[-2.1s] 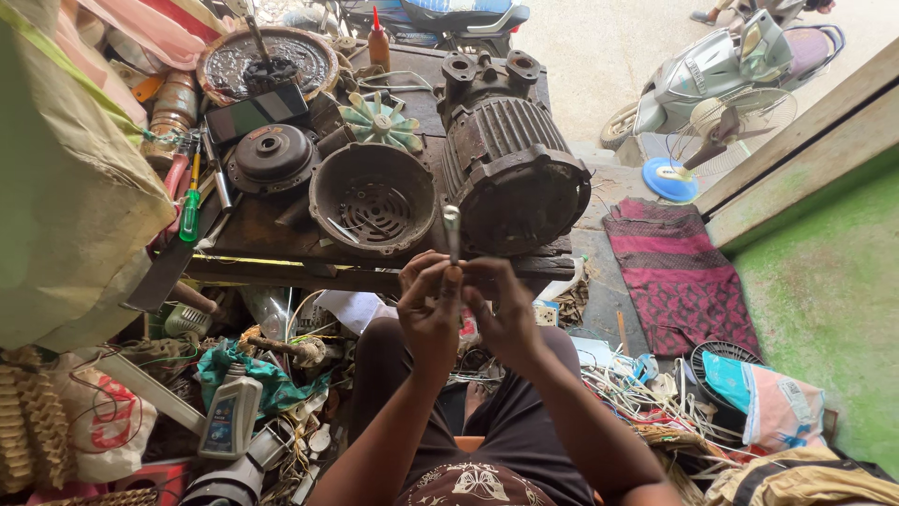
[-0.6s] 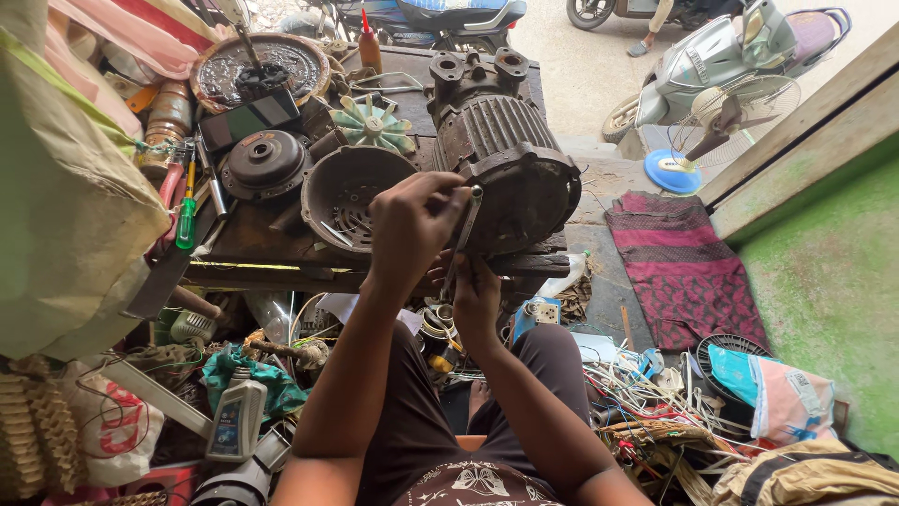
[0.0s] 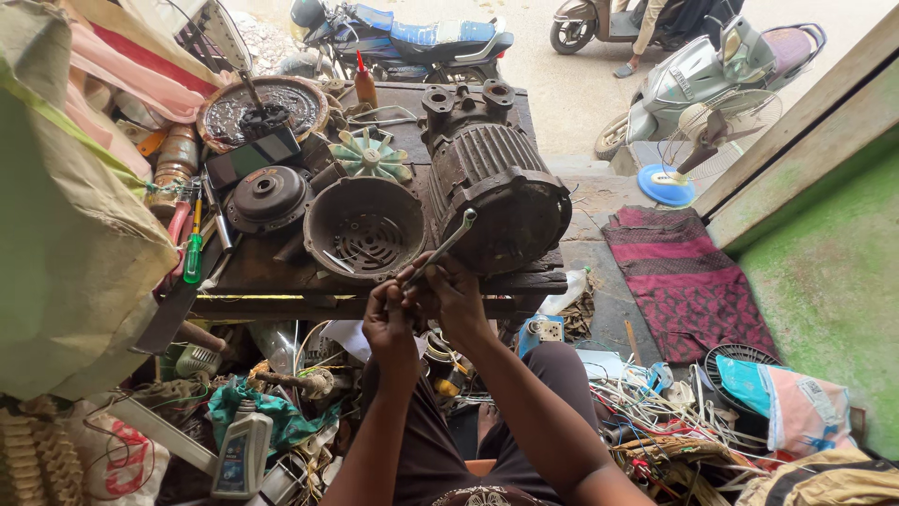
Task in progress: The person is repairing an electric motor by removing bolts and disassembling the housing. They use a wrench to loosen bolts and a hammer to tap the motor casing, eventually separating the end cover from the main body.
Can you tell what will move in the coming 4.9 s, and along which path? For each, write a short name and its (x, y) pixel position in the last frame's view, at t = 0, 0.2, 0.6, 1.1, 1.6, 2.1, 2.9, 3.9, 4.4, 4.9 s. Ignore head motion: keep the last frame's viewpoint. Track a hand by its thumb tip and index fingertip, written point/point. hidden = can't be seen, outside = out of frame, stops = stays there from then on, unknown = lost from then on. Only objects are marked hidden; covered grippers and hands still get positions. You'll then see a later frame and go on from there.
silver ring wrench: (435, 254) (415, 252) (464, 170) (532, 226) (501, 254) (516, 306) (625, 188) (592, 233) (606, 237) (613, 254)
left hand: (394, 294)/(401, 282) (368, 272)/(369, 269) (472, 116)/(472, 90) (581, 227)/(599, 219) (562, 282)/(562, 279) (563, 356)/(578, 340) (463, 227)/(454, 221) (462, 231)/(464, 228) (472, 235)/(462, 222) (512, 249)/(475, 200)
right hand: (430, 263)/(417, 260) (421, 274)/(417, 265) (537, 287)/(544, 273) (585, 264)/(618, 241) (508, 252)/(505, 233) (510, 320)/(510, 303) (558, 215)/(565, 216) (547, 205)/(566, 229) (555, 209)/(576, 224) (573, 227)/(591, 247)

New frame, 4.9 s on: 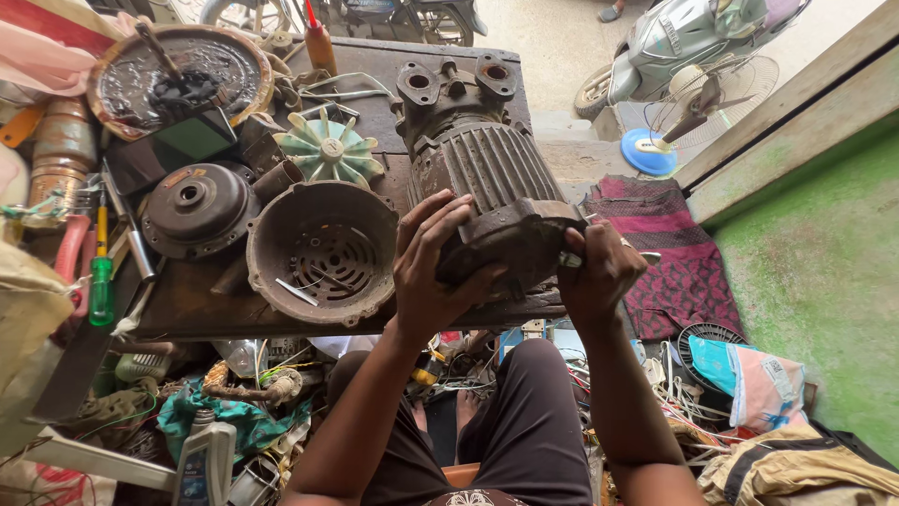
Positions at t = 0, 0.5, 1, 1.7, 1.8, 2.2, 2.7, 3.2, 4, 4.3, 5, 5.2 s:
silver ring wrench: (611, 259) (620, 287) (683, 358) (643, 356) (638, 356) (617, 355) (589, 301) (575, 274) (573, 264) (486, 329) (493, 404) (478, 430)
ribbed electric pump motor: (480, 176) (485, 182) (509, 206) (527, 244) (524, 240) (485, 202) (482, 196) (479, 187) (479, 178) stops
left hand: (504, 262)/(464, 208) (513, 296)/(430, 225) (554, 346)/(484, 298) (527, 366)/(503, 350) (530, 358)/(504, 340) (525, 359)/(458, 307) (486, 298)/(428, 265) (468, 272)/(413, 241) (453, 234)/(400, 210) (441, 252)/(392, 225) (433, 286)/(435, 279) (427, 288)/(434, 284)
right hand: (569, 227)/(586, 248) (603, 260)/(610, 275) (685, 307)/(685, 313) (718, 354)/(730, 348) (708, 351)/(721, 343) (637, 313)/(639, 309) (573, 268)/(581, 263) (541, 238)/(553, 243) (525, 219)/(553, 226) (484, 323)/(484, 308) (488, 362)/(471, 370) (472, 399)/(457, 411)

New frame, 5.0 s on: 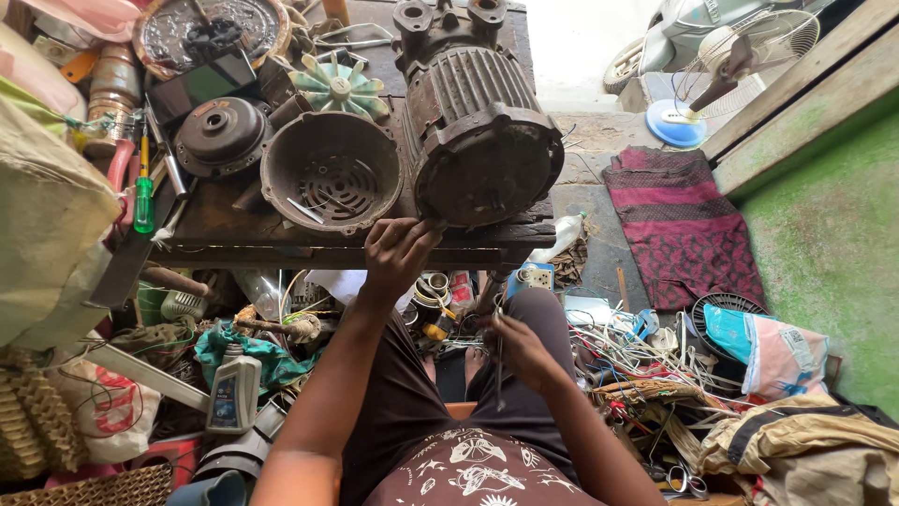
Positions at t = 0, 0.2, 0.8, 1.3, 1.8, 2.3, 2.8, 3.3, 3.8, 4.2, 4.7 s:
silver ring wrench: (499, 358) (484, 384) (483, 247) (482, 239) (443, 248) (494, 282) (511, 291) (513, 289) (517, 293) stops
left hand: (438, 233)/(439, 224) (433, 235)/(438, 228) (431, 227)/(415, 221) (441, 231)/(429, 224) (429, 230)/(424, 226) (441, 225)/(448, 227) (432, 229)/(422, 230) (429, 237)/(431, 229) (439, 237)/(424, 226) (434, 236)/(414, 230) (440, 227)/(419, 223)
right hand: (495, 318)/(478, 326) (479, 355)/(465, 366) (483, 253)/(486, 247) (479, 238)/(486, 233) (438, 258)/(427, 249) (494, 282)/(485, 281) (512, 296)/(503, 295) (514, 298)/(506, 296) (518, 303)/(509, 300) stops

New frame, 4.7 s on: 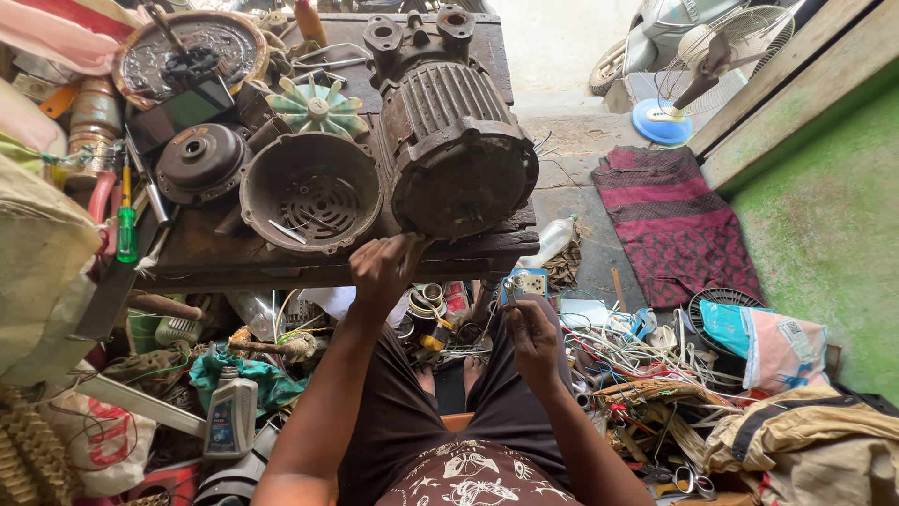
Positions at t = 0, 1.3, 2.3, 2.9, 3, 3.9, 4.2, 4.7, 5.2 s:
silver ring wrench: (511, 302) (483, 254) (494, 270) (493, 274) (492, 276) (508, 291) (507, 294) (512, 291) (504, 285)
left hand: (428, 238)/(406, 235) (434, 241)/(413, 233) (427, 252)/(411, 265) (429, 235)/(411, 244) (430, 233)/(412, 241) (429, 243)/(430, 235) (429, 240)/(430, 233) (423, 248)/(422, 243) (430, 233)/(417, 227)
right hand: (512, 312)/(504, 309) (479, 255)/(477, 244) (489, 268)/(490, 263) (489, 276)/(490, 268) (491, 279)/(492, 270) (506, 293)/(506, 287) (503, 297)/(504, 291) (513, 293)/(514, 283) (504, 286)/(503, 277)

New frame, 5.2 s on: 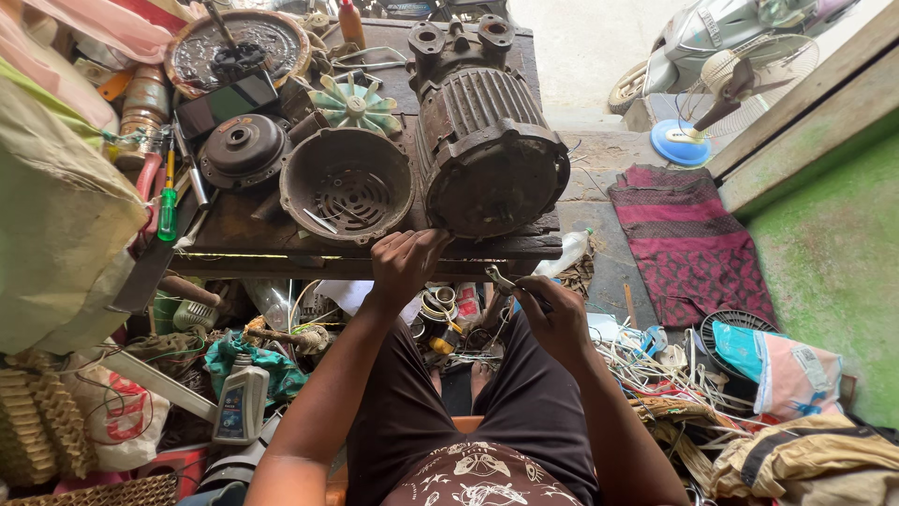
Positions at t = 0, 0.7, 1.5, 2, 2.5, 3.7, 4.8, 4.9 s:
silver ring wrench: (520, 291) (512, 281) (473, 259) (455, 252) (488, 228) (592, 183) (606, 169) (605, 169)
left hand: (450, 236)/(439, 228) (439, 247)/(448, 234) (443, 178)/(427, 160) (430, 158)/(427, 149) (442, 27)/(407, 7) (403, 76)/(383, 80) (431, 73)/(406, 74) (431, 73)/(405, 73)
right hand: (519, 292)/(519, 283) (509, 284)/(510, 275) (457, 251)/(452, 228) (451, 242)/(448, 220) (476, 225)/(483, 175) (568, 156)/(570, 143) (582, 163)/(595, 149) (581, 163)/(595, 149)

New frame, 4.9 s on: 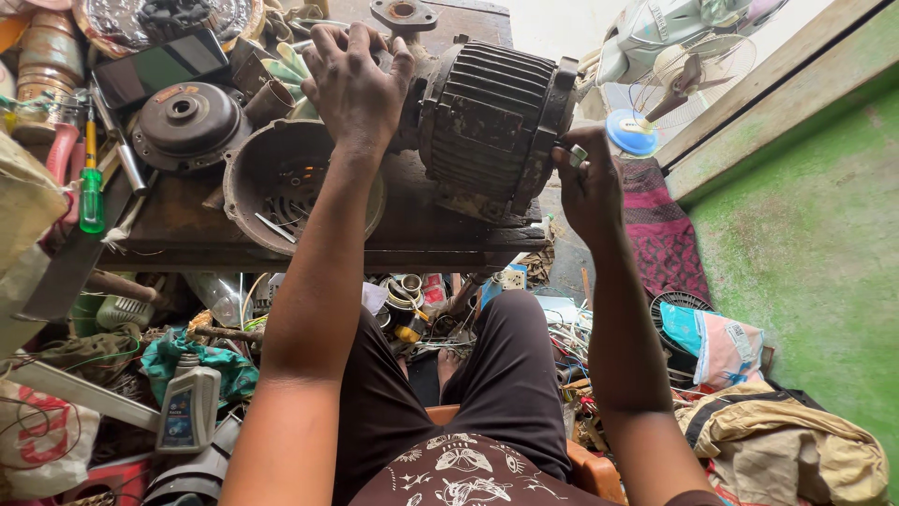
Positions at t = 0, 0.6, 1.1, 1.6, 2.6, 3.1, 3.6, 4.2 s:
silver ring wrench: (579, 159) (580, 149) (582, 146) (469, 214) hidden hidden hidden (397, 215)
hammer: hidden hidden hidden hidden hidden (561, 447) (543, 447) (634, 454)
left hand: (403, 48)/(374, 46) (404, 41)/(378, 47) (410, 39)/(382, 42) (432, 247)/(412, 228) (557, 346)/(567, 321) (566, 437)/(563, 420) (554, 425)/(554, 399) (502, 159)/(452, 116)
right hand: (556, 152)/(569, 138) (564, 134)/(568, 140) (569, 142)/(577, 128) (452, 236)/(466, 193) (597, 342)/(607, 318) (560, 444)/(562, 448) (545, 424)/(545, 428) (624, 433)/(625, 427)

